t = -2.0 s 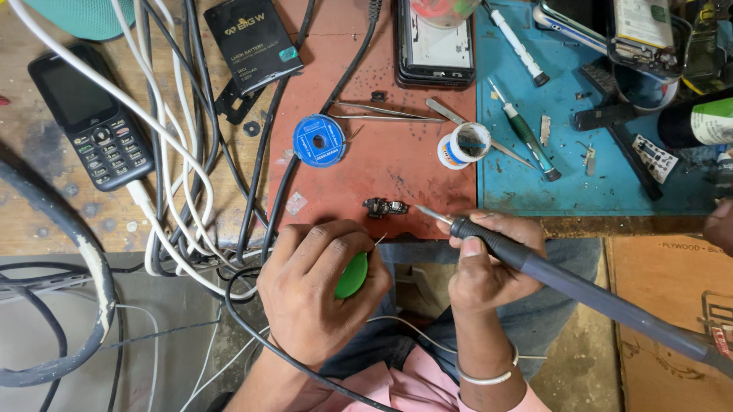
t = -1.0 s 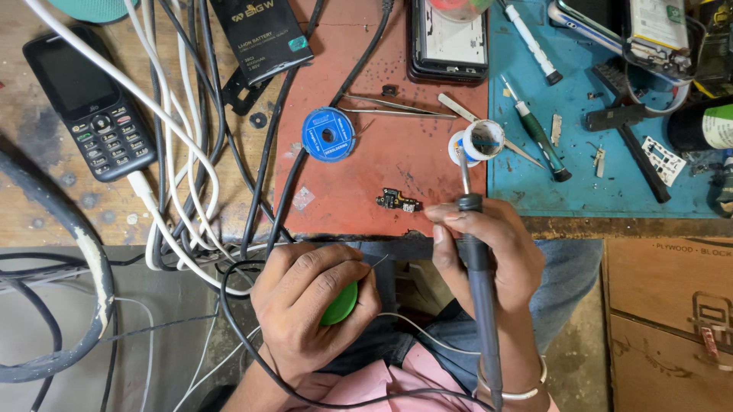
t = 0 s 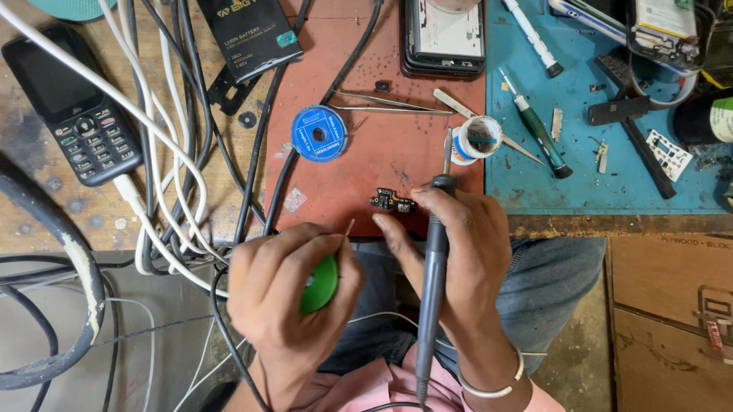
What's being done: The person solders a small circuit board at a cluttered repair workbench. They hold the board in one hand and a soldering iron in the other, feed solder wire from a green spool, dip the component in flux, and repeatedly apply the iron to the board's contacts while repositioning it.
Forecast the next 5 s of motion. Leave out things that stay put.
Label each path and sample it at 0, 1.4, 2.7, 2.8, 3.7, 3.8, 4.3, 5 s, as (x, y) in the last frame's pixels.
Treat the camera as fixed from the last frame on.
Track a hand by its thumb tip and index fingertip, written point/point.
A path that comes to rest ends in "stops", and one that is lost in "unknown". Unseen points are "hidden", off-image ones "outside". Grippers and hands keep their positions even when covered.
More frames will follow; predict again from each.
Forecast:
grey soldering iron: (434, 269) (573, 278) (566, 269) (566, 269) (566, 273) (563, 274) (559, 276) (503, 269)
green solder wire spool: (318, 284) (366, 264) (369, 258) (369, 258) (356, 265) (355, 264) (357, 260) (283, 109)
small circuit board: (393, 203) (409, 208) stops
left hand: (343, 240)/(332, 232) (391, 238)/(387, 223) (392, 242)/(390, 221) (392, 242)/(390, 221) (377, 237)/(373, 225) (378, 235)/(373, 222) (381, 236)/(375, 221) (317, 107)/(304, 78)
right hand: (381, 217)/(418, 188) (461, 244)/(479, 210) (445, 234)/(461, 208) (445, 236)/(460, 207) (450, 232)/(463, 211) (443, 238)/(459, 215) (439, 235)/(457, 209) (451, 211)/(477, 186)

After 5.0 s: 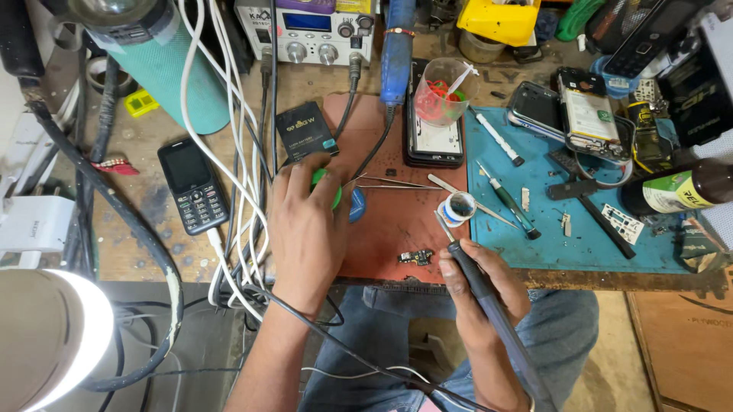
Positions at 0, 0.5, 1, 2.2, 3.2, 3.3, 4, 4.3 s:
grey soldering iron: (495, 315) (419, 258) (430, 262) (506, 342) (520, 267) (514, 260) (502, 284) (526, 303)
small white flux jar: (456, 209) (456, 209) (456, 209) (456, 209) (456, 209) (456, 209) (455, 236) (464, 251)
left hand: (348, 187)/(341, 169) (436, 300)/(395, 295) (421, 304)/(400, 285) (368, 268)/(346, 261) (430, 243)/(418, 201) (452, 235)/(442, 180) (458, 274)/(467, 215) (464, 280)/(476, 233)
right hand: (449, 266)/(468, 245) (415, 206)/(425, 183) (412, 217)/(434, 191) (489, 312)/(508, 265) (494, 219)/(507, 225) (489, 224)/(499, 220) (467, 276)/(486, 254) (476, 278)/(516, 264)

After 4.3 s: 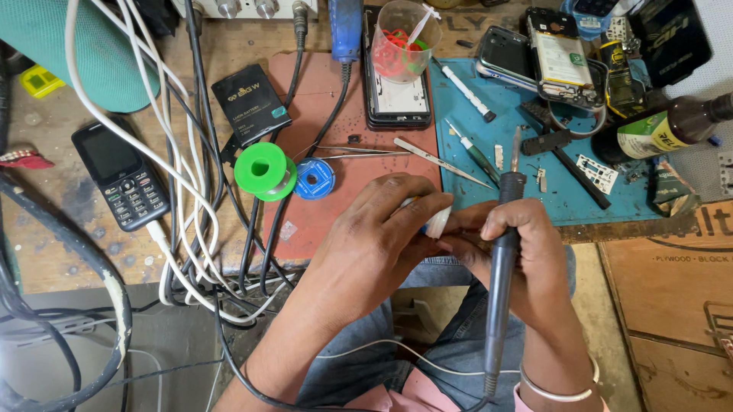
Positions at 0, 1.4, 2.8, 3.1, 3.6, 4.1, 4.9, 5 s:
grey soldering iron: (502, 265) (487, 294) (480, 308) (480, 305) (484, 302) (507, 304) (481, 320) (479, 320)
small white flux jar: (434, 219) (408, 178) stops
thin flux applicator stick: hidden (426, 240) (421, 257) (422, 258) (421, 260) (428, 258) (421, 261) (419, 261)
left hand: (436, 249)/(445, 198) (392, 273)/(378, 242) (412, 263)/(375, 229) stops
right hand: (450, 245)/(489, 226) (449, 252)/(490, 246) (441, 267)/(484, 274) (439, 267)/(482, 273) (434, 279)/(479, 277) (452, 275)/(505, 277) (433, 282)/(472, 286) (429, 285)/(467, 285)

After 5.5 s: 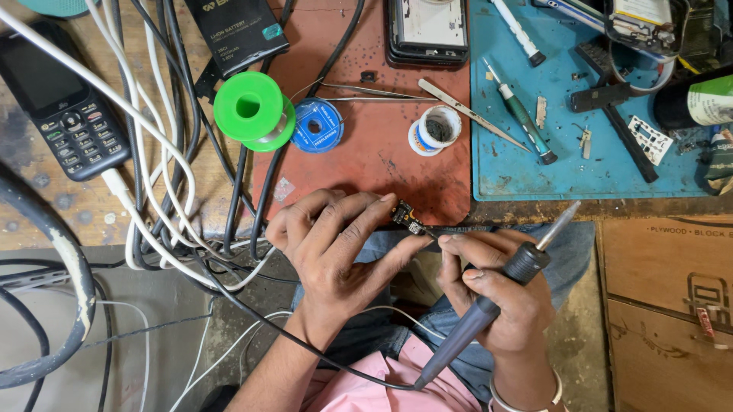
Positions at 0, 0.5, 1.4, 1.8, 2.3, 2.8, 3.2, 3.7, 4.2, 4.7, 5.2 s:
grey soldering iron: (493, 300) (516, 299) (492, 302) (496, 294) (525, 280) (571, 265) (489, 169) (511, 302) (538, 286) (497, 315) (521, 319)
thin flux applicator stick: (429, 232) (436, 231) (425, 233) (426, 232) (435, 231) (477, 188) (455, 123) hidden hidden hidden hidden
left hand: (425, 239)/(390, 195) (425, 236)/(391, 195) (420, 236)/(392, 193) (419, 238)/(392, 196) (420, 240)/(388, 199) (420, 238)/(383, 197) (416, 246)/(377, 197) (409, 229)/(371, 199) stops
right hand: (437, 251)/(482, 271) (448, 258)/(491, 271) (437, 271)/(476, 274) (440, 264)/(481, 267) (462, 260)/(501, 252) (513, 202)/(566, 227) (457, 137)/(476, 132) (462, 265)/(485, 242) (479, 245)/(497, 229) (456, 274)/(479, 247) (470, 269)/(495, 239)

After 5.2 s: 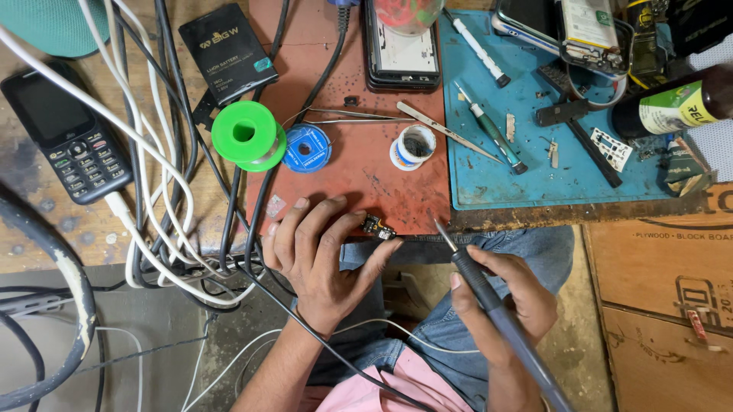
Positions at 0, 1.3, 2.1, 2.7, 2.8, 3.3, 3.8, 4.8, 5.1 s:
grey soldering iron: (503, 320) (493, 285) (541, 294) (534, 302) (533, 305) (525, 314) (519, 314) (474, 197) (467, 189)
right hand: (453, 276)/(475, 246) (476, 257)/(511, 229) (453, 257)/(461, 244) (443, 264)/(455, 248) (443, 267)/(455, 248) (434, 281)/(448, 253) (431, 286)/(444, 258) (441, 174)/(448, 154) (434, 161)/(444, 139)

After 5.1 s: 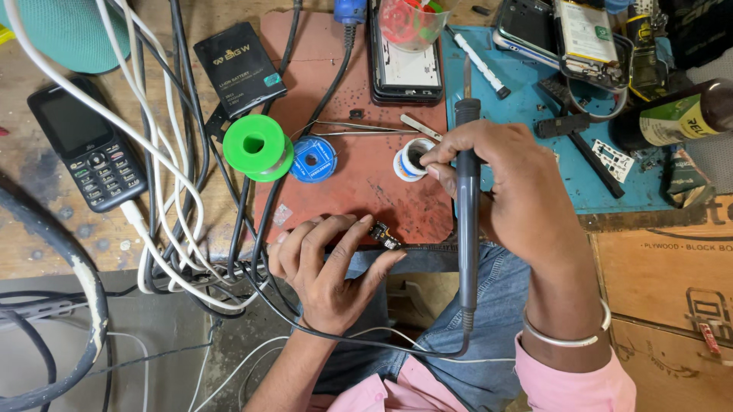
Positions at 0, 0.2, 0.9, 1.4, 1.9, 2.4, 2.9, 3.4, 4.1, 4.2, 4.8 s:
grey soldering iron: (467, 200) (487, 181) (534, 297) (528, 300) (488, 287) (477, 293) (515, 225) (423, 204) (539, 200) (531, 231) (510, 285)
small circuit board: (385, 236) (386, 236) (378, 249) (375, 218) (383, 215) (383, 215) (387, 212) (388, 178) (391, 187) (397, 193) (404, 197)
thin flux applicator stick: hidden (428, 162) (441, 250) (447, 230) (414, 224) (411, 221) (453, 162) (453, 165) (453, 171) (447, 184) (433, 208)
left hand: (402, 256)/(364, 219) (404, 255)/(366, 218) (397, 266)/(356, 240) (371, 242)/(353, 211) (376, 236)/(360, 205) (378, 237)/(363, 207) (385, 231)/(366, 201) (389, 197)/(372, 169) (391, 204)/(371, 177) (394, 214)/(374, 186) (400, 218)/(383, 192)
right hand: (435, 173)/(445, 151) (444, 147)/(476, 130) (471, 271)/(537, 252) (467, 244)/(529, 241) (436, 233)/(487, 223) (430, 235)/(474, 229) (469, 174)/(499, 161) (431, 161)/(413, 133) (480, 166)/(546, 147) (481, 184)/(552, 172) (459, 235)/(519, 244)

